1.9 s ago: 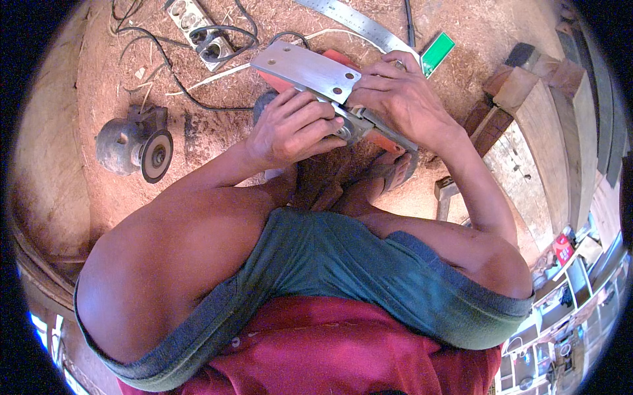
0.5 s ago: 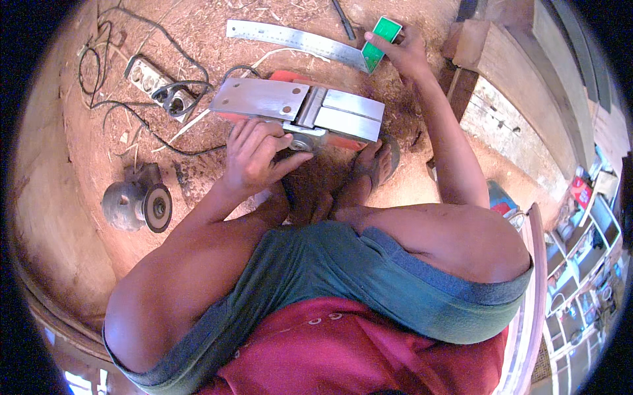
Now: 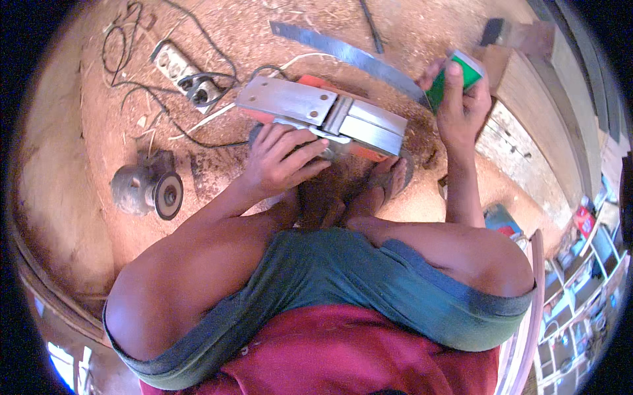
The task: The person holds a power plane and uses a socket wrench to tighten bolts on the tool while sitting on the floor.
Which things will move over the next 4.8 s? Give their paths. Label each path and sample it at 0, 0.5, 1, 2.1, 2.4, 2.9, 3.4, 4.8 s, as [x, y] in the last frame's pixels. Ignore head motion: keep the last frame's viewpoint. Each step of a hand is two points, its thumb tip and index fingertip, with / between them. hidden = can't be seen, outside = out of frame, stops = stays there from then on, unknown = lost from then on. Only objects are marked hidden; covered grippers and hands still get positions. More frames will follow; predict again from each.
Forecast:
steel try square with green handle: [374, 66] [343, 91] [342, 90] [343, 92] [342, 92] [341, 92] hidden [340, 92]
right hand: [451, 60]/[441, 56] [428, 64]/[419, 66] [424, 65]/[418, 65] [424, 66]/[416, 66] stops

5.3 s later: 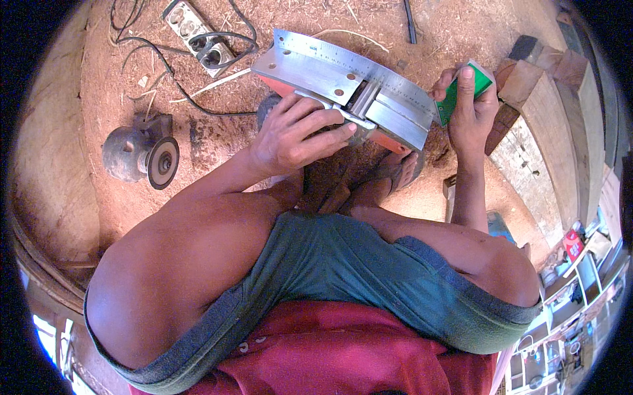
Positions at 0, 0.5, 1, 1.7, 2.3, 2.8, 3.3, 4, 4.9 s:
steel try square with green handle: [377, 75] [377, 75] [377, 75] [377, 75] [377, 75] [378, 86] [366, 94] stops

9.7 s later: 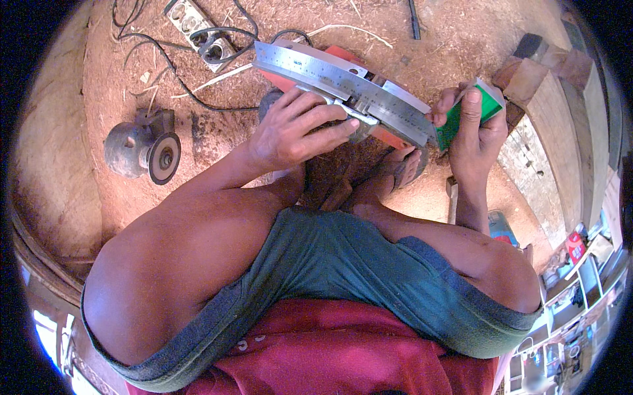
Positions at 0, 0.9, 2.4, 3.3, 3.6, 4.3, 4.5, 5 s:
right hand: [468, 90]/[456, 88] [464, 87]/[452, 86] [465, 84]/[451, 84] [463, 83]/[450, 81] [460, 83]/[447, 83] [455, 79]/[442, 85] [457, 79]/[445, 79] [455, 79]/[447, 78]

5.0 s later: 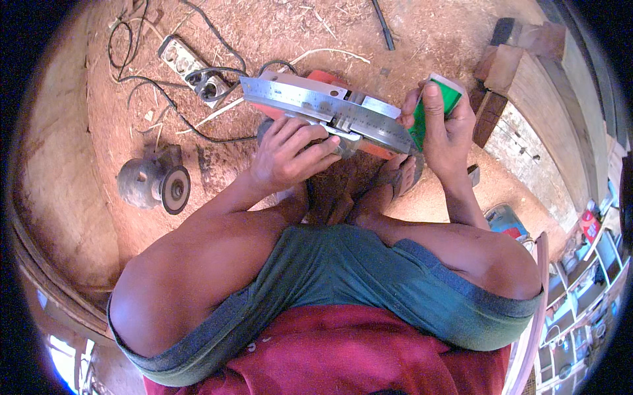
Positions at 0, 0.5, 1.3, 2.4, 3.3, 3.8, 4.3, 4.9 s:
steel try square with green handle: [346, 112] [347, 112] [365, 37] [356, 44] stops
orange power planer with metal sole: [323, 120] [325, 120] [333, 113] [319, 113] [335, 111] stops
left hand: [330, 157]/[335, 140] [327, 158]/[341, 144] [330, 158]/[339, 143] [330, 159]/[338, 145] [318, 151]/[315, 103] [331, 157]/[337, 104] [365, 153]/[376, 131] [363, 151]/[372, 133]
right hand: [426, 83]/[420, 83] [428, 84]/[419, 86] [431, 39]/[444, 27] [361, 124]/[346, 118] [419, 108]/[391, 115] [412, 122]/[407, 108] [407, 129]/[376, 140] [398, 135]/[386, 137]

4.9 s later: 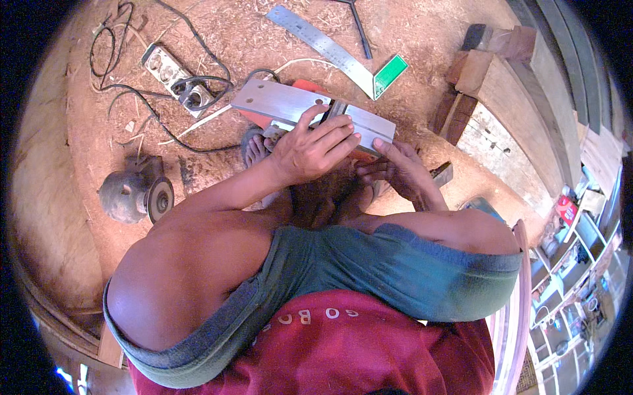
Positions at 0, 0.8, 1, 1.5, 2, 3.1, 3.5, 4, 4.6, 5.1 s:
steel try square with green handle: [336, 55] [336, 55] [336, 56] [340, 59] [335, 52] [388, 64] [341, 95] stops
left hand: [344, 154]/[353, 137] [324, 162]/[329, 129] [317, 166]/[321, 137] [346, 167]/[361, 139] [366, 154]/[382, 130] [316, 162]/[323, 149] stops
right hand: [376, 138]/[364, 140] [391, 75]/[411, 64] [385, 70]/[409, 55] [377, 70]/[402, 50] [380, 65]/[400, 47] [449, 63]/[441, 56] [421, 68]/[414, 70] [417, 68]/[412, 73] stops

